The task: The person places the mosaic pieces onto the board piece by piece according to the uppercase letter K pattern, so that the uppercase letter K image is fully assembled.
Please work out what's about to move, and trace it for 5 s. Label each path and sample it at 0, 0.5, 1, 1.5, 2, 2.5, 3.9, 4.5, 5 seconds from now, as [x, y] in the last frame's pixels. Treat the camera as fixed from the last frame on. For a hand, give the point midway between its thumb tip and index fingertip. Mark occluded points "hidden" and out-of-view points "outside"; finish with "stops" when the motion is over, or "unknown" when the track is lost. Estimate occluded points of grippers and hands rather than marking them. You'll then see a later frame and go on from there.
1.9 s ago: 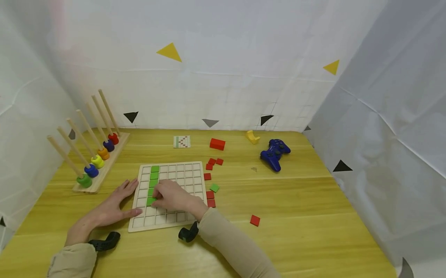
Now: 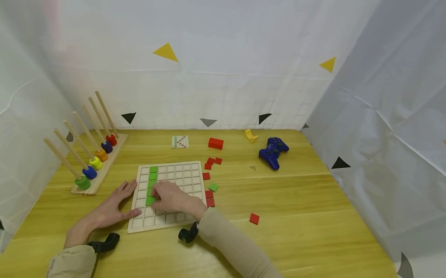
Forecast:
green square tile: [213, 188] [213, 188] [213, 188] [213, 188] [213, 187] [216, 186] [216, 181] [178, 188] [153, 202]
right hand: [156, 201] [178, 190] [209, 181] [219, 185] [219, 186] [222, 186] [222, 182] [185, 191] [161, 202]

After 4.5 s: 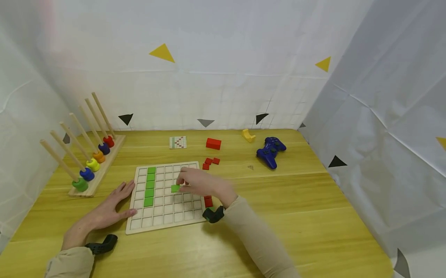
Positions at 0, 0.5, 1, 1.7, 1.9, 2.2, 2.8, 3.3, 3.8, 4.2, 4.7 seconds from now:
green square tile: [176, 188] [151, 202] [148, 211] stops
right hand: [183, 191] [159, 203] [156, 212] [155, 213] [155, 213] [154, 213] [153, 213] [185, 192] [215, 193] [217, 204] [217, 209]

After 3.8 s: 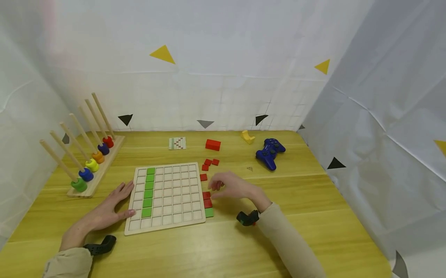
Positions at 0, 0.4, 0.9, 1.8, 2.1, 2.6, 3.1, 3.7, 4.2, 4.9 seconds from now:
green square tile: [209, 212] [209, 212] [209, 211] [208, 206] [208, 206] [208, 203] [203, 197] [165, 204] [153, 211] [144, 225]
right hand: [215, 194] [216, 205] [216, 210] [214, 207] [214, 207] [215, 204] [210, 200] [173, 205] [161, 212] [152, 227]

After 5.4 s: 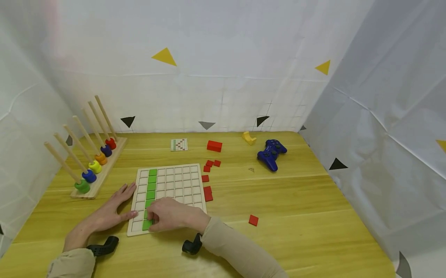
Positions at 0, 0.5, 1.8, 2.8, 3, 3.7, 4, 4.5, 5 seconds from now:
red square tile: [253, 220] [253, 220] [253, 220] [253, 220] [252, 220] [238, 188] [236, 188] [234, 185] [201, 172]
right hand: [155, 227] [154, 227] [156, 225] [252, 214] [255, 219] [244, 190] [243, 189] [238, 185] [207, 173]

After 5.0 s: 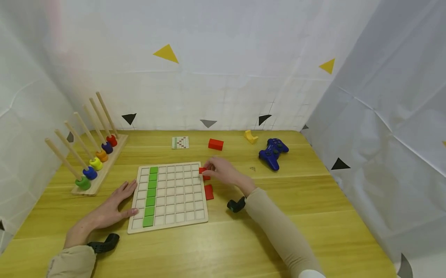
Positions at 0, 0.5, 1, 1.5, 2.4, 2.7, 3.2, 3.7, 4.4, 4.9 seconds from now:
red square tile: [202, 171] [187, 167] stops
red square tile: [218, 162] [218, 162] [218, 162] [218, 162] [218, 162] [218, 162] [218, 161] [218, 161] [215, 157] [187, 161]
right hand: [208, 172] [193, 167] [192, 169] [192, 168] [213, 156] [221, 157] [223, 161] [223, 162] [219, 158] [192, 162]

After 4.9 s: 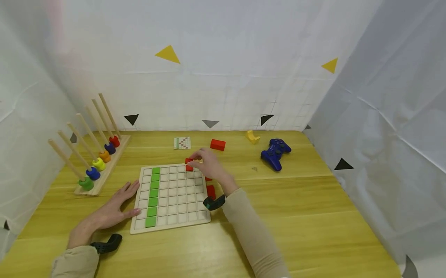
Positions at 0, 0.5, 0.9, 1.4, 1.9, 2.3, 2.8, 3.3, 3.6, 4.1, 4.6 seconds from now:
red square tile: [189, 161] [181, 176] stops
right hand: [193, 162] [185, 176] [184, 177] [185, 176] [184, 176] [194, 164] [214, 158] [216, 162] [217, 162] stops

